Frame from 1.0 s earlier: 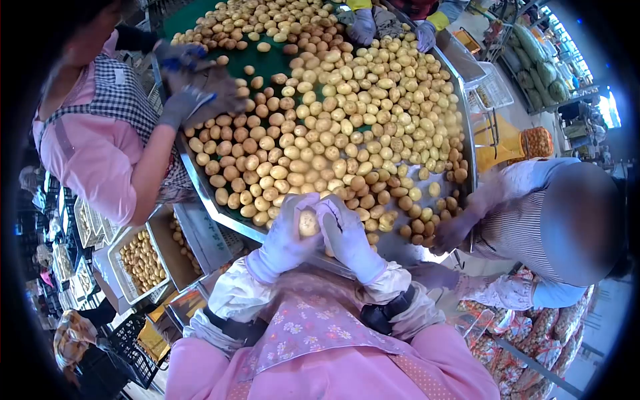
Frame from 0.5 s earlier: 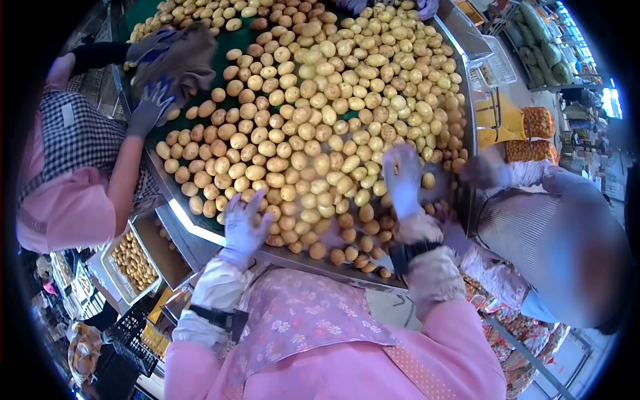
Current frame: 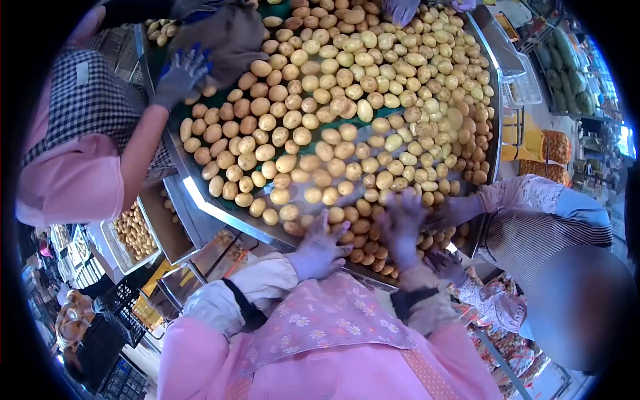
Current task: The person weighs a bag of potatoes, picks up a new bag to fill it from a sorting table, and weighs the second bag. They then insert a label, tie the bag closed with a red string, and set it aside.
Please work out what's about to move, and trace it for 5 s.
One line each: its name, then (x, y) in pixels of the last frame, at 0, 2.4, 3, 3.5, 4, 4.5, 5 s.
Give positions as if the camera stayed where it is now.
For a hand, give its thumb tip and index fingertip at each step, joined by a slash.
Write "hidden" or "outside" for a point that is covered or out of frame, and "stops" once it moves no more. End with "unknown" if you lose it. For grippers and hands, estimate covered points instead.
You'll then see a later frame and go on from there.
left hand: (340, 258)/(348, 243) (361, 237)/(371, 225) (322, 224)/(327, 201) (301, 153)/(305, 140) (333, 207)/(340, 178) (285, 228)/(296, 216) (335, 246)/(335, 226)
right hand: (375, 220)/(381, 198) (390, 149)/(409, 125) (394, 223)/(403, 207) (406, 176)/(409, 165) (517, 134)/(539, 136) (397, 230)/(405, 215) (339, 201)/(330, 184)

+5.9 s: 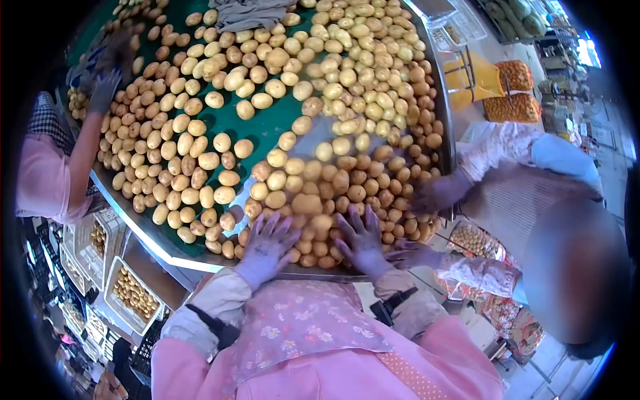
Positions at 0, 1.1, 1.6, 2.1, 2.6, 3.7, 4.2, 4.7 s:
left hand: (290, 251)/(297, 229) (300, 196)/(295, 187) (235, 167)/(236, 151) (296, 249)/(297, 226) (197, 204)/(193, 185) (274, 258)/(261, 222) (304, 258)/(304, 241) (336, 279)/(334, 273)
right hand: (340, 239)/(343, 216) (326, 62)/(336, 47) (337, 244)/(334, 227) (334, 192)/(326, 187) (343, 143)/(345, 139) (342, 268)/(345, 253) (346, 286)/(351, 269) (438, 229)/(447, 219)

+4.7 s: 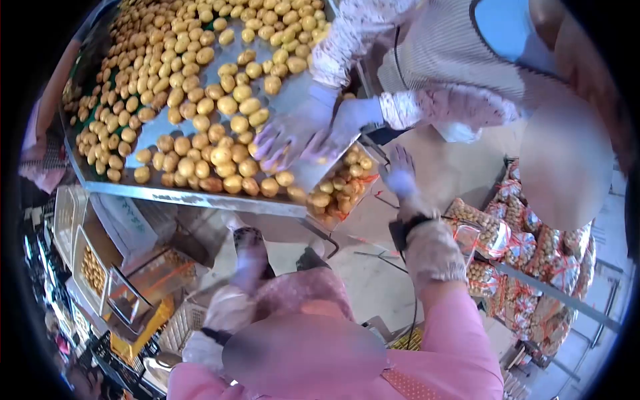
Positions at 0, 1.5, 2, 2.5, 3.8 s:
clear bag of potatoes with orange trim: (342, 189) (318, 343) (335, 342) (309, 355) (308, 347)
metal bag-holder stand: (350, 202) (319, 338) (330, 338) (311, 343) (318, 338)
left hand: (251, 239)/(249, 231) (287, 326)/(282, 323) (295, 327)/(288, 323) stops
right hand: (379, 162)/(390, 146) (350, 346)/(349, 346) (315, 328)/(316, 320) (349, 378)/(335, 381) (292, 296)/(296, 290)

